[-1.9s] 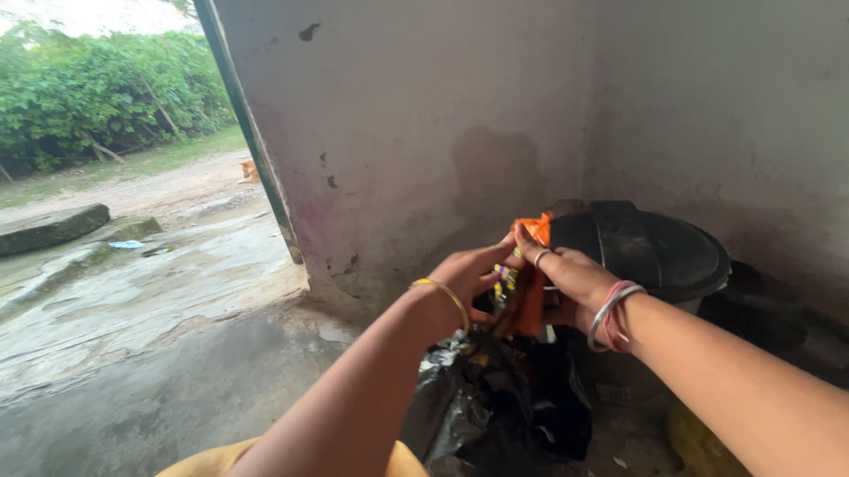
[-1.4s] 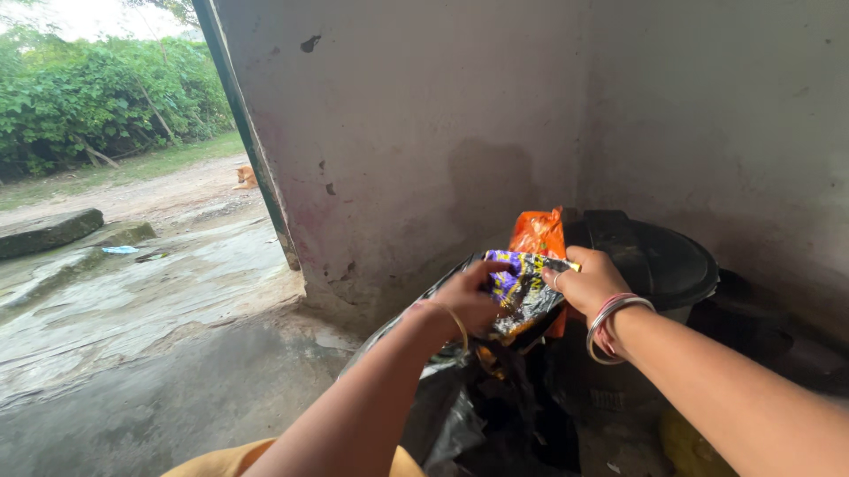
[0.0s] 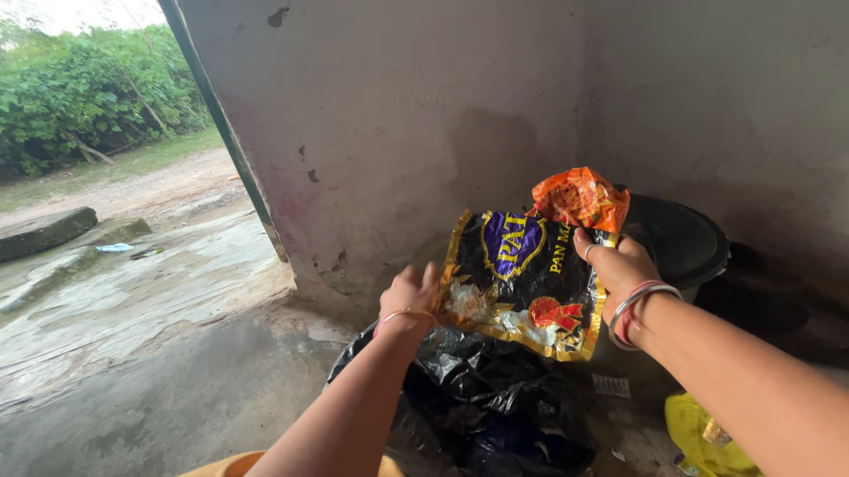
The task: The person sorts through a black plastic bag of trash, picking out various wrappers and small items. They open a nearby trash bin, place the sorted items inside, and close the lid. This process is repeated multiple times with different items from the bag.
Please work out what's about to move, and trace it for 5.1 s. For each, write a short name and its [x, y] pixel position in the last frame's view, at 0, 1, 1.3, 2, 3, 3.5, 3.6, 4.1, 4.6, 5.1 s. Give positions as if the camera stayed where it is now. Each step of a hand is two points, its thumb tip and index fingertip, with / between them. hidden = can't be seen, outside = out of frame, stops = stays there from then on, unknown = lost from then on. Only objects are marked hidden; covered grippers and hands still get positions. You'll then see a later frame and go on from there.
orange snack wrapper: [580, 203] [569, 216] [548, 235] [533, 242] [497, 262] [523, 262] [525, 261] [542, 306] [561, 314] hidden
black and gold pan masala wrapper: [525, 282] [536, 301] [520, 324] [524, 338] [511, 324] [547, 315] [548, 315] [562, 343] [568, 355] [550, 343]
left hand: [437, 263]/[424, 274] [491, 240]/[476, 199] [468, 333]/[447, 284] [496, 345]/[446, 267] [510, 319]/[504, 274] [534, 310]/[508, 278] [544, 308]/[533, 277] [594, 376]/[542, 292] [590, 400]/[572, 304] [551, 343]/[539, 316]
right hand: [576, 232]/[582, 234] [564, 245]/[562, 242] [551, 265]/[545, 262] [545, 270]/[542, 273] [537, 278]/[529, 280] [560, 295]/[548, 279] [558, 314]/[555, 284] [579, 350]/[573, 314] [577, 370]/[564, 347] [550, 342]/[545, 341]

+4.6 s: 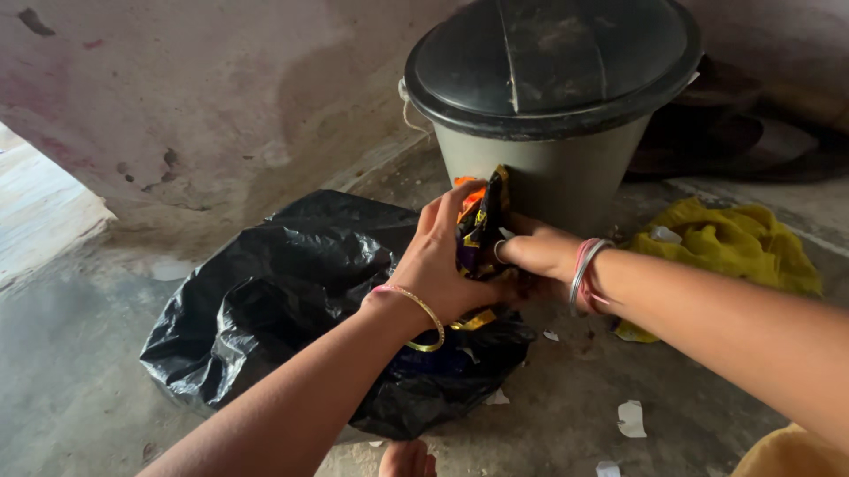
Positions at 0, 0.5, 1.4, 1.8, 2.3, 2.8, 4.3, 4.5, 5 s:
orange snack wrapper: [468, 193] hidden hidden hidden [496, 297] [402, 206] outside [503, 14] [487, 65]
black and gold pan masala wrapper: [483, 242] [461, 234] [482, 268] [490, 266] [485, 232] [357, 123] outside outside [547, 20]
black bin lid: [552, 60] [552, 60] [552, 60] [552, 60] [552, 60] [552, 60] outside outside outside
left hand: [511, 298]/[479, 178] [461, 233]/[444, 200] [467, 187]/[489, 225] [510, 236]/[469, 183] [526, 249]/[470, 176] [443, 151]/[369, 111] [570, 95]/[526, 44] [559, 115]/[560, 93] [556, 150]/[548, 138]
right hand: [497, 257]/[481, 231] [456, 234]/[455, 231] [483, 265]/[465, 213] [497, 243]/[481, 219] [481, 220]/[472, 230] [519, 120]/[530, 154] outside outside outside

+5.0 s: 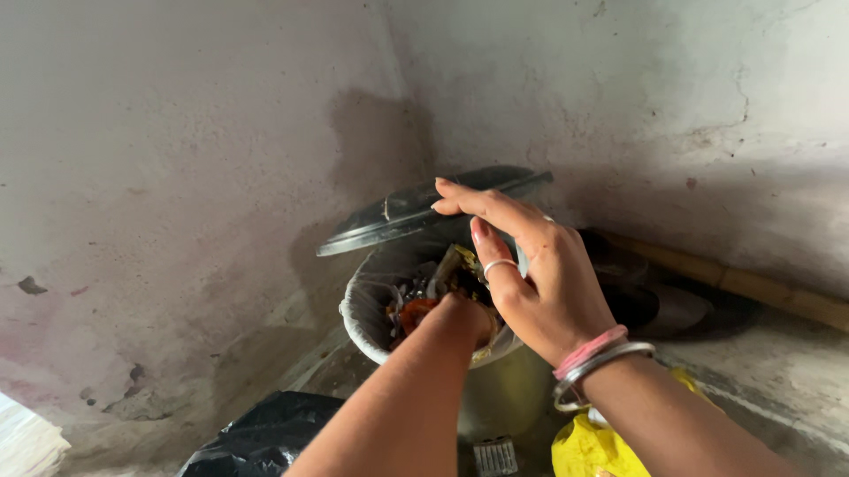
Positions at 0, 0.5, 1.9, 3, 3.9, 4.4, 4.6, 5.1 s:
black bin lid: [431, 209] [449, 236] [452, 294] stops
black plastic trash bag: [265, 437] [265, 437] outside outside outside outside stops
blue plastic wrapper: outside outside outside outside outside outside [327, 469] [354, 429]
left hand: [512, 334]/[507, 315] [503, 322]/[501, 284] outside outside outside/[364, 475] [314, 450]/[313, 427] [311, 434]/[326, 420] [324, 432]/[329, 450]
right hand: [486, 231]/[444, 192] [494, 266]/[465, 235] outside/[367, 457] outside outside/[414, 469] outside/[352, 397] [414, 467]/[360, 389] [384, 447]/[398, 428]

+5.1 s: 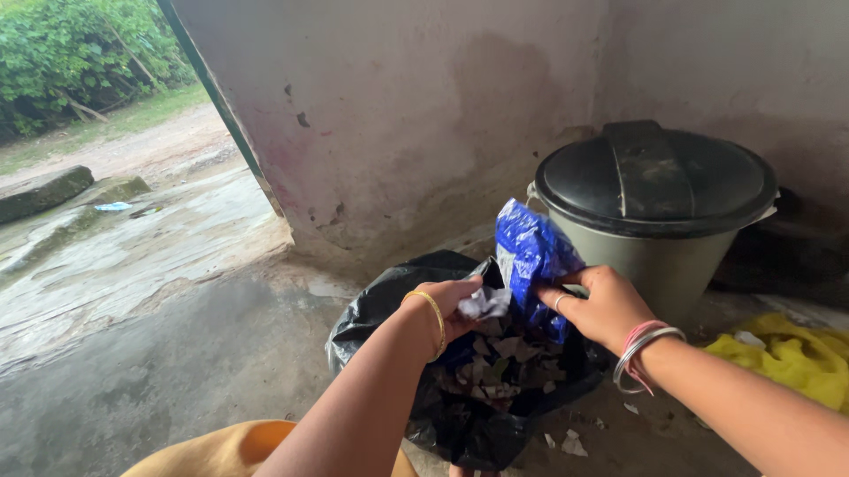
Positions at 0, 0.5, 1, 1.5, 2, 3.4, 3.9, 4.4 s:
blue plastic wrapper: [533, 265] [530, 274] [522, 319] [531, 287] [518, 285] [559, 338] [574, 335] [573, 349]
crumpled white paper: [484, 303] [476, 360] hidden hidden hidden hidden hidden hidden
handful of paper scraps: [504, 364] [504, 364] [504, 364] [504, 364] [504, 364] [499, 336] [523, 375] [493, 327]
left hand: [479, 276]/[479, 292] [477, 299]/[474, 283] [509, 286]/[490, 275] [506, 269]/[495, 266] [517, 273]/[495, 248] [487, 392]/[501, 343] [521, 389]/[530, 368] [496, 326]/[495, 306]
right hand: [542, 294]/[548, 289] [531, 299]/[522, 289] [528, 308]/[522, 307] [541, 286]/[544, 279] [550, 253]/[532, 292] [560, 351]/[555, 307] [577, 341]/[580, 297] [578, 353]/[576, 303]

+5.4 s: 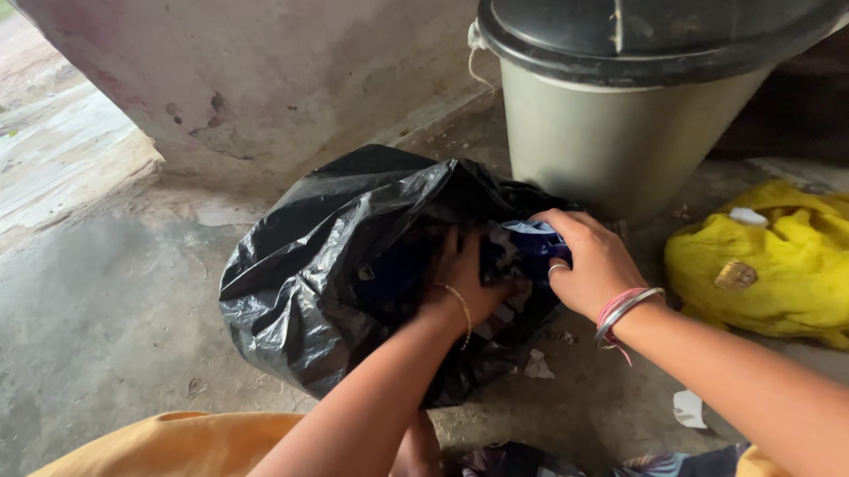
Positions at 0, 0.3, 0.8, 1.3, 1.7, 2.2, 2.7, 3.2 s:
blue plastic wrapper: [525, 252] [538, 242] [534, 245] [527, 244] [538, 250] [557, 266] [565, 261] [545, 264]
handful of paper scraps: [499, 302] [506, 277] [489, 281] [514, 288] [491, 293] [504, 292] [491, 304] [489, 308]
left hand: [517, 286]/[481, 223] [531, 308]/[511, 258] [476, 255]/[459, 226] [487, 315]/[510, 283] [465, 265]/[469, 245] [478, 309]/[497, 272] [480, 305]/[458, 273] [470, 331]/[451, 277]
right hand: [557, 261]/[535, 220] [553, 262]/[538, 219] [539, 267]/[536, 220] [550, 266]/[532, 223] [543, 259]/[542, 216] [556, 281]/[570, 232] [570, 271]/[581, 224] [542, 285]/[556, 232]

